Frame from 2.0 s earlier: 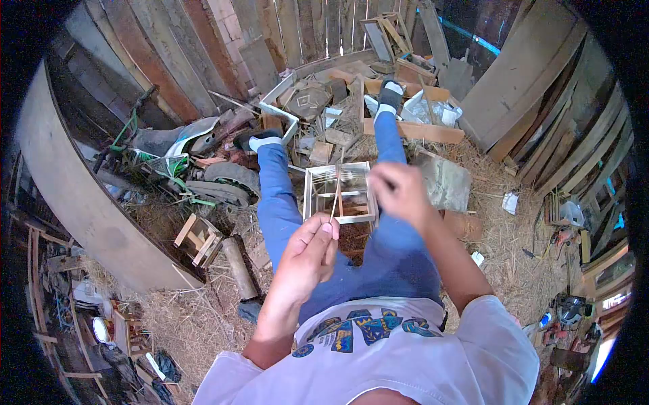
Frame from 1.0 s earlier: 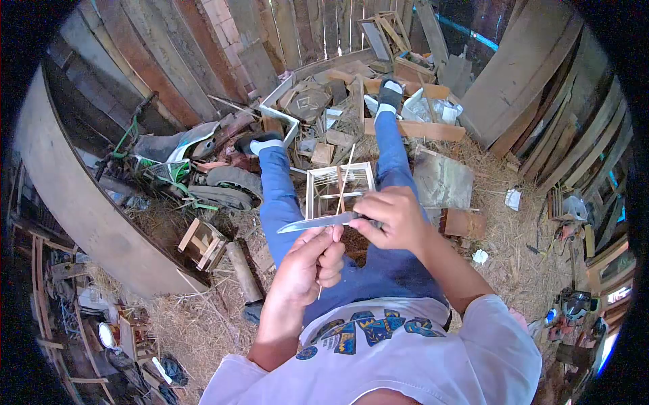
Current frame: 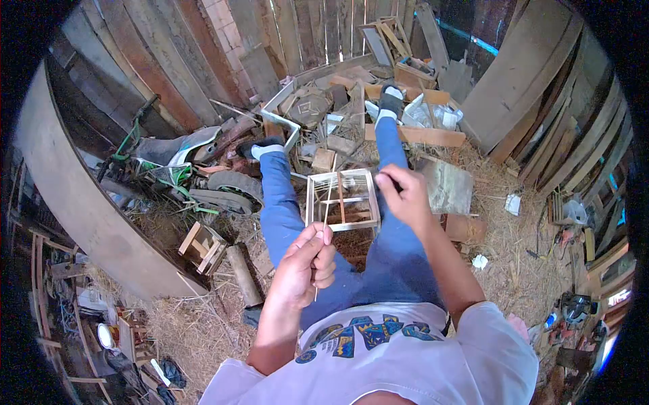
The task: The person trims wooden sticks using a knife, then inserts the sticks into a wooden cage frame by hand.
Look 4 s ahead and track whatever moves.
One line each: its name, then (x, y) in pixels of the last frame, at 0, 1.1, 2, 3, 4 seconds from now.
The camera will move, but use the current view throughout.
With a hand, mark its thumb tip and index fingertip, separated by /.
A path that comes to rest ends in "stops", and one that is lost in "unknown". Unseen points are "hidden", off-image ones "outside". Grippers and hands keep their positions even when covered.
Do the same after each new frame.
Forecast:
knife with black handle: (393, 182) (340, 197) (337, 222) (402, 168) (378, 154)
thin wooden stick: (327, 215) (335, 215) (341, 217) (334, 218) (284, 208)
left hand: (323, 232)/(327, 240) (330, 234)/(331, 241) (334, 239)/(335, 246) (328, 240)/(329, 247) (329, 211)/(331, 197)
right hand: (376, 178)/(379, 176) (356, 212)/(366, 206) (355, 224)/(361, 216) (386, 162)/(385, 170) (356, 187)/(362, 192)

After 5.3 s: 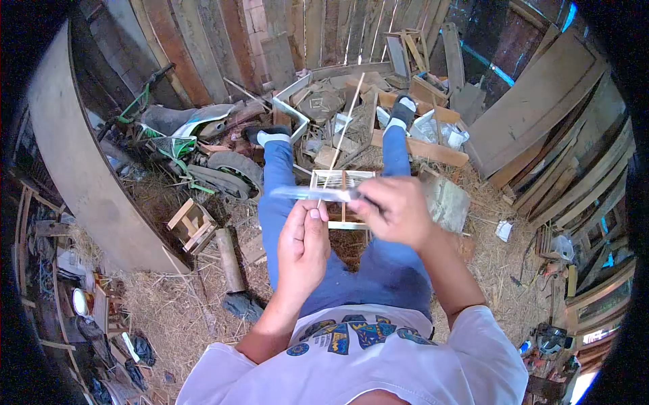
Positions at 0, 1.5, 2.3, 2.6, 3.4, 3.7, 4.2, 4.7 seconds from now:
knife with black handle: (329, 194) (350, 189) (333, 203) (347, 184) (344, 195) (348, 193) (359, 181) (358, 188)
thin wooden stick: (341, 140) (360, 165) (355, 167) (355, 169) (356, 175) (355, 175) (358, 181) (350, 177)
left hand: (315, 209)/(326, 217) (329, 221)/(337, 232) (328, 219)/(339, 230) (329, 222)/(338, 233) (329, 219)/(336, 233) (331, 220)/(338, 233) (333, 224)/(337, 237) (327, 223)/(335, 236)
right hand: (351, 206)/(365, 199) (377, 185)/(384, 185) (354, 207)/(361, 203) (363, 199)/(370, 196) (361, 207)/(369, 207) (363, 206)/(373, 205) (369, 201)/(377, 199) (369, 204)/(378, 202)

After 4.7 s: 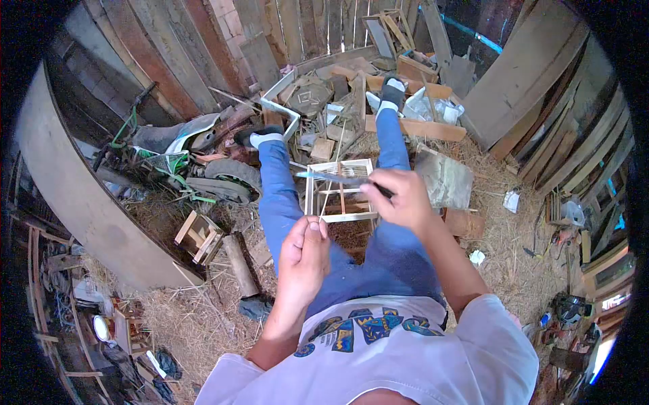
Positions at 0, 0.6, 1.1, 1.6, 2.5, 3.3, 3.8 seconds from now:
knife with black handle: (346, 180) (402, 150) (392, 168) (387, 192) (318, 186) (309, 209) (311, 207)
thin wooden stick: (334, 171) (342, 172) (349, 175) (329, 159) (319, 163) (326, 162) (330, 159)
left hand: (316, 221)/(326, 233) (314, 221)/(325, 234) (318, 225)/(327, 234) (308, 216)/(320, 229) (302, 216)/(314, 224) (306, 219)/(314, 221) (310, 219)/(319, 223)
right hand: (359, 196)/(369, 192) (385, 149)/(390, 153) (373, 165)/(379, 167) (367, 186)/(371, 186) (339, 193)/(351, 193) (332, 205)/(345, 200) (334, 202)/(350, 198)

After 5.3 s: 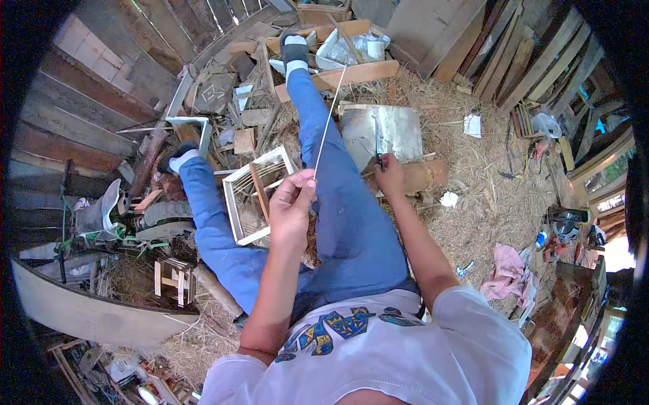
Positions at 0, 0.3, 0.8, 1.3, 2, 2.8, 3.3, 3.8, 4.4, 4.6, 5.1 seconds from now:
thin wooden stick: (329, 124) (349, 126) (347, 134) (312, 155) (279, 183) (213, 284) (182, 311) (169, 316) (169, 311) (169, 310) (174, 320)
wooden cage frame: (261, 195) (261, 195) (261, 195) (261, 195) (257, 192) (182, 240) (197, 252) (195, 257) stops
left hand: (312, 181)/(313, 175) (328, 179)/(326, 172) (323, 193)/(322, 187) (253, 198)/(249, 197) (252, 187)/(251, 183) (138, 250)/(138, 231) (141, 261)/(144, 242) (143, 265)/(142, 259) stops
right hand: (378, 164)/(383, 158) (365, 140)/(360, 136) (345, 142)/(342, 141) (314, 148)/(313, 147) (281, 185)/(280, 184) (195, 276)/(185, 273) (179, 319)/(166, 311) (156, 310)/(139, 317) (152, 303)/(139, 307) (153, 302)/(139, 307) (159, 311)/(144, 313)

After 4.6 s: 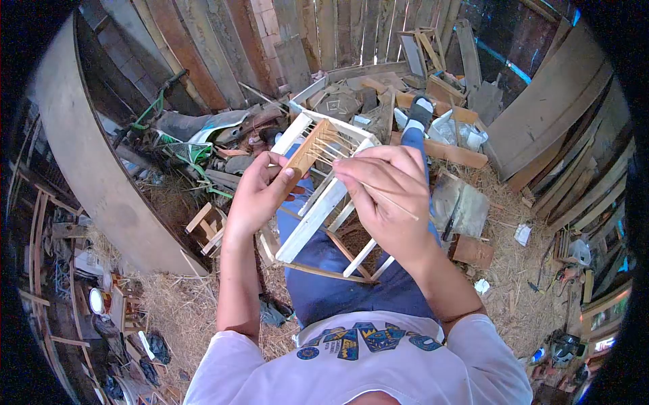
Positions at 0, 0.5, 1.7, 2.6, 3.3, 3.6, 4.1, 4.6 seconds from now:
thin wooden stick: (368, 186) (362, 197) (349, 189) (370, 211) (365, 219) (368, 221) (374, 231) (369, 228)
wooden cage frame: (328, 197) (329, 197) (307, 193) (335, 215) (330, 220) (323, 223) (302, 225) (294, 222)
left hand: (291, 170)/(289, 166) (293, 170)/(290, 166) (309, 199)/(300, 190) (348, 233)/(339, 225) (340, 240)/(334, 232) (327, 237)/(314, 222) (289, 229)/(304, 221) (277, 224)/(298, 222)
right hand: (345, 177)/(341, 168) (344, 186)/(339, 175) (383, 207)/(382, 192) (393, 230)/(395, 227) (384, 233)/(383, 227) (393, 229)/(401, 206) (428, 256)/(439, 233) (428, 246)/(436, 241)

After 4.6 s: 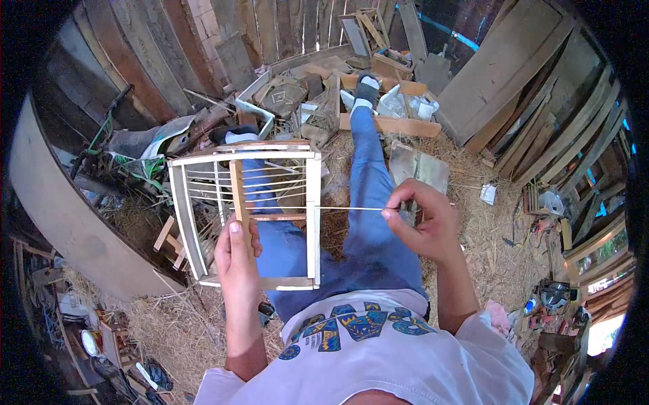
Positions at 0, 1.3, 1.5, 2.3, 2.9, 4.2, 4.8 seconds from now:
thin wooden stick: (322, 208) (405, 211) (394, 208) (306, 170) (331, 139) (332, 165) (311, 177)
wooden cage frame: (248, 216) (298, 161) (300, 163) (306, 172) (334, 147) (332, 179) (312, 203)
left hand: (231, 221)/(253, 215) (262, 217)/(281, 191) (280, 218)/(288, 190) (310, 195)/(308, 179) (339, 149)/(339, 159) (335, 170)/(341, 186) (311, 193)/(327, 207)
right hand: (387, 216)/(394, 209) (479, 232)/(491, 229) (474, 228)/(484, 223) (368, 190)/(371, 182) (382, 157)/(375, 142) (389, 171)/(384, 161) (378, 188)/(374, 179)

